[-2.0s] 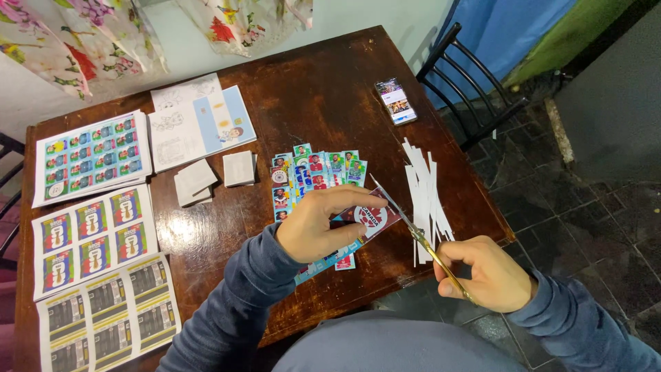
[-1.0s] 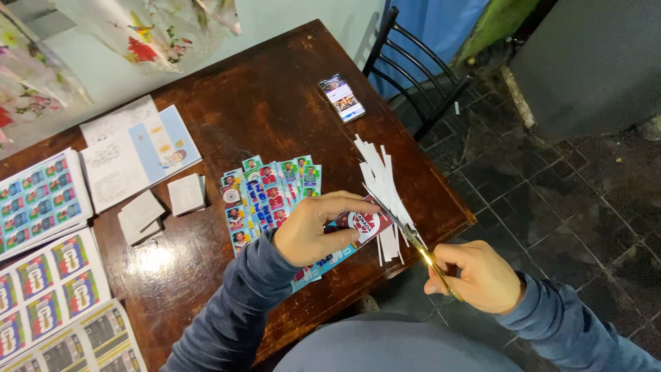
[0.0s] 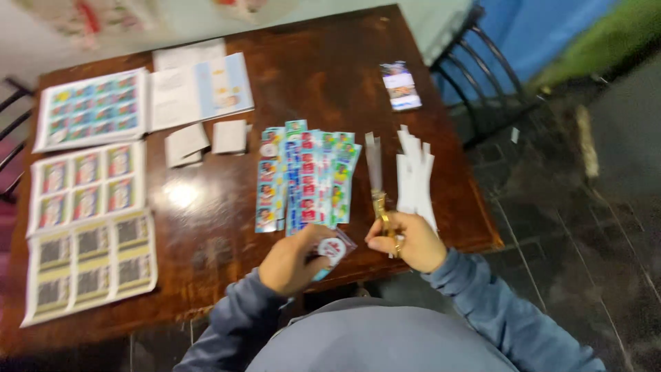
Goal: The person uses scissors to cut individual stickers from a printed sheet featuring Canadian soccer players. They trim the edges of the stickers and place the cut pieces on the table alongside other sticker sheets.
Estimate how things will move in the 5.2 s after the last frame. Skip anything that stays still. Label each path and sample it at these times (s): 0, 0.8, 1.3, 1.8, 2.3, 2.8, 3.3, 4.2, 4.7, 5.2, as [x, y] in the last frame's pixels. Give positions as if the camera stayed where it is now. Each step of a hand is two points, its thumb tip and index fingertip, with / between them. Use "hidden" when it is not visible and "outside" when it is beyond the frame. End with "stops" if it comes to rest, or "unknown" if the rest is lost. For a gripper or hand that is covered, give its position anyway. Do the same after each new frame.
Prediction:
gold-handled scissors: [380, 205] [284, 174] [241, 166] [252, 237] [212, 231] [204, 230] [208, 232] [208, 232] [212, 235] [225, 239]
Canada player sticker strip: [324, 256] [170, 226] [101, 237] [88, 228] [71, 219] [81, 211] [79, 213] [83, 214] [90, 216] [150, 220]
left hand: [327, 259]/[328, 234] [151, 281]/[157, 263] [180, 236]/[188, 233] [158, 214]/[167, 205] [147, 210]/[161, 200] [159, 207]/[171, 200] [158, 208]/[171, 201] [161, 210]/[174, 203] [165, 212]/[179, 205] [200, 218]/[211, 215]
right hand: [374, 242]/[375, 237] [271, 211]/[277, 203] [230, 211]/[234, 198] [256, 269]/[266, 268] [206, 267]/[227, 262] [203, 254]/[216, 264] [209, 254]/[220, 265] [207, 255]/[222, 267] [213, 258]/[225, 269] [226, 258]/[233, 268]

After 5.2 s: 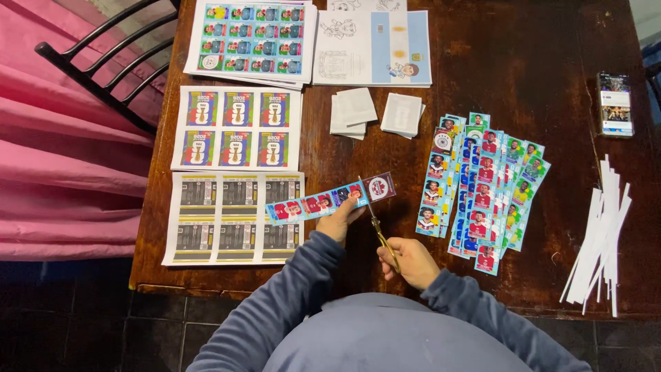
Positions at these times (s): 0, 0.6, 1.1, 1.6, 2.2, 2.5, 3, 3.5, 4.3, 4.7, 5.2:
gold-handled scissors: [377, 227] [399, 200] [391, 203] [420, 192] [457, 242] [436, 244] stops
Canada player sticker strip: [330, 199] [311, 231] [332, 239] [331, 233] stops
maroon Canada crest sticker: [379, 187] [372, 190] [372, 190] [376, 191] [393, 177] [399, 202] [400, 203] [401, 205] [402, 206] [404, 205] [411, 209]
left hand: [352, 197]/[359, 195] [346, 224]/[351, 224] [366, 242]/[375, 245] [363, 195]/[367, 186] [397, 180]/[393, 176] [400, 199]/[397, 201] [402, 200]/[403, 202] [403, 200]/[404, 204] [405, 202]/[408, 204] [405, 200]/[407, 204] [413, 205]/[412, 210]
right hand: [379, 249]/[381, 261] [393, 227]/[393, 233] [382, 237]/[383, 237] [408, 223]/[417, 223] [450, 263]/[448, 265] [430, 283]/[435, 281] [435, 289]/[435, 280] [435, 290]/[437, 284] [438, 291]/[439, 286] stops

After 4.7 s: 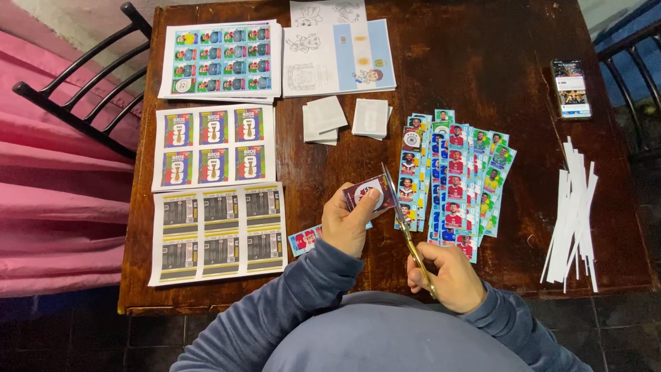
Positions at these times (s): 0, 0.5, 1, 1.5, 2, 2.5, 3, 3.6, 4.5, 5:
gold-handled scissors: [406, 230] [411, 233] [454, 246] [560, 278] [586, 272] [521, 245] [428, 239] [408, 176] [373, 241] [371, 237]
Canada player sticker strip: [307, 241] [307, 241] [307, 241] [307, 241] [307, 241] [307, 241] [340, 234] [341, 227] [319, 203] [324, 207]
maroon Canada crest sticker: [369, 196] [375, 199] [435, 202] [579, 225] [486, 202] [345, 168] stops
left hand: [372, 192]/[375, 196] [379, 196]/[380, 201] [440, 202]/[439, 199] [580, 224]/[573, 226] [491, 206]/[485, 204] [341, 188]/[344, 165] [331, 243]/[325, 222] [284, 231]/[298, 226] [319, 206]/[325, 198] [325, 209]/[332, 202]
right hand: [410, 275]/[414, 275] [411, 276]/[416, 277] [443, 288]/[451, 291] [534, 306]/[537, 311] [570, 289]/[553, 295] [518, 267]/[504, 277] [421, 262]/[425, 262] [393, 212]/[398, 208] [384, 274]/[388, 278] [379, 268]/[384, 275]

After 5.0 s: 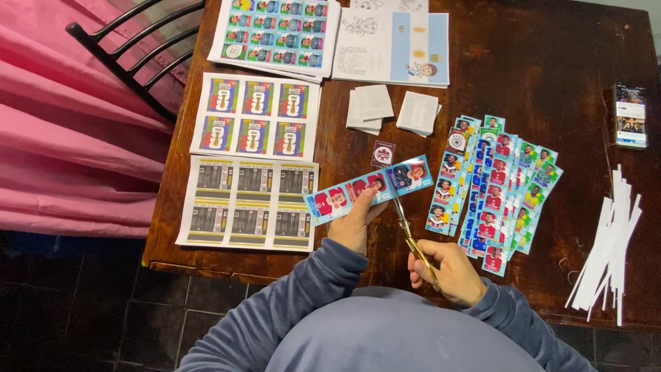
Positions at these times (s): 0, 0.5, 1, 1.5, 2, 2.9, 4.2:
gold-handled scissors: [406, 228] [406, 228] [406, 229] [405, 231] [395, 230] [438, 180] [410, 227]
Canada player sticker strip: [369, 190] [368, 190] [370, 190] [371, 192] [365, 192] [389, 212] [403, 186]
left hand: [367, 193]/[374, 187] [370, 194]/[378, 189] [371, 195]/[378, 190] [370, 196]/[377, 191] [364, 196]/[369, 193] [368, 216]/[372, 212] [377, 193]/[380, 190]
right hand: [411, 261]/[412, 269] [411, 263]/[412, 269] [411, 263]/[413, 271] [411, 264]/[412, 273] [398, 259]/[403, 270] [420, 214]/[420, 213] [415, 260]/[414, 268]

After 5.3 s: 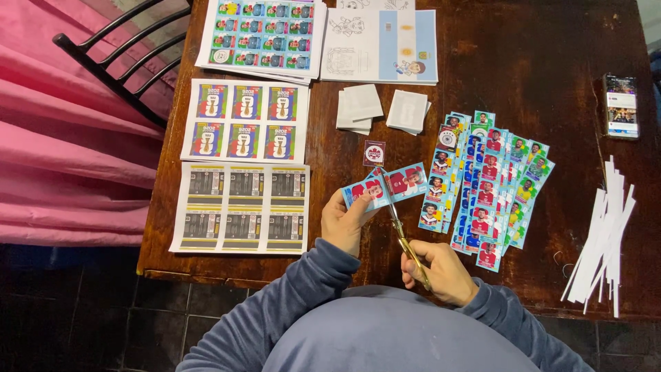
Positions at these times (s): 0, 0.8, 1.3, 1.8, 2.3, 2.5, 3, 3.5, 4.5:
gold-handled scissors: [399, 227] [397, 228] [392, 225] [385, 215] [394, 226] stops
Canada player sticker strip: [382, 189] [380, 190] [376, 189] [340, 195] [353, 196] [360, 198] stops
red-jersey player sticker: hidden hidden [397, 181] [376, 176] stops
left hand: [365, 196]/[367, 193] [364, 196]/[366, 193] [360, 195]/[362, 192] [340, 195]/[341, 191] [351, 195]/[355, 190] [359, 198]/[364, 192] stops
right hand: [405, 263]/[407, 270] [402, 262]/[404, 271] [398, 258]/[401, 268] [384, 238]/[386, 245] [396, 266]/[402, 265] [401, 267]/[401, 267] [404, 269]/[404, 270] stops

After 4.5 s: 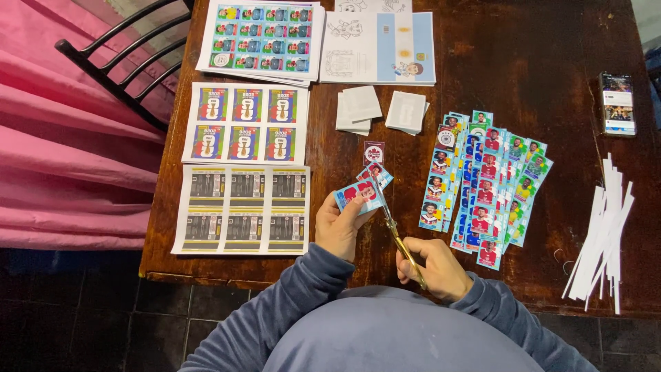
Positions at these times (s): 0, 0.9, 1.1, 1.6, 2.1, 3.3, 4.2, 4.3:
gold-handled scissors: [393, 226] [397, 227] [404, 229] [506, 261] outside [550, 206] [474, 194] [490, 203]
Canada player sticker strip: [358, 198] [363, 199] [372, 199] [494, 211] [589, 247] [481, 234] [425, 222] [423, 218]
left hand: [357, 198]/[360, 194] [363, 198]/[366, 195] [372, 198]/[375, 192] [497, 213]/[498, 207] [586, 248]/[583, 247] [482, 235]/[483, 237] [429, 225]/[427, 225] [426, 220]/[425, 221]
right hand: [401, 266]/[404, 270] [400, 268]/[405, 272] [404, 269]/[410, 273] [487, 294]/[492, 300] [632, 263]/[654, 261] [508, 228]/[522, 226] [450, 215]/[458, 210] [462, 217]/[470, 211]

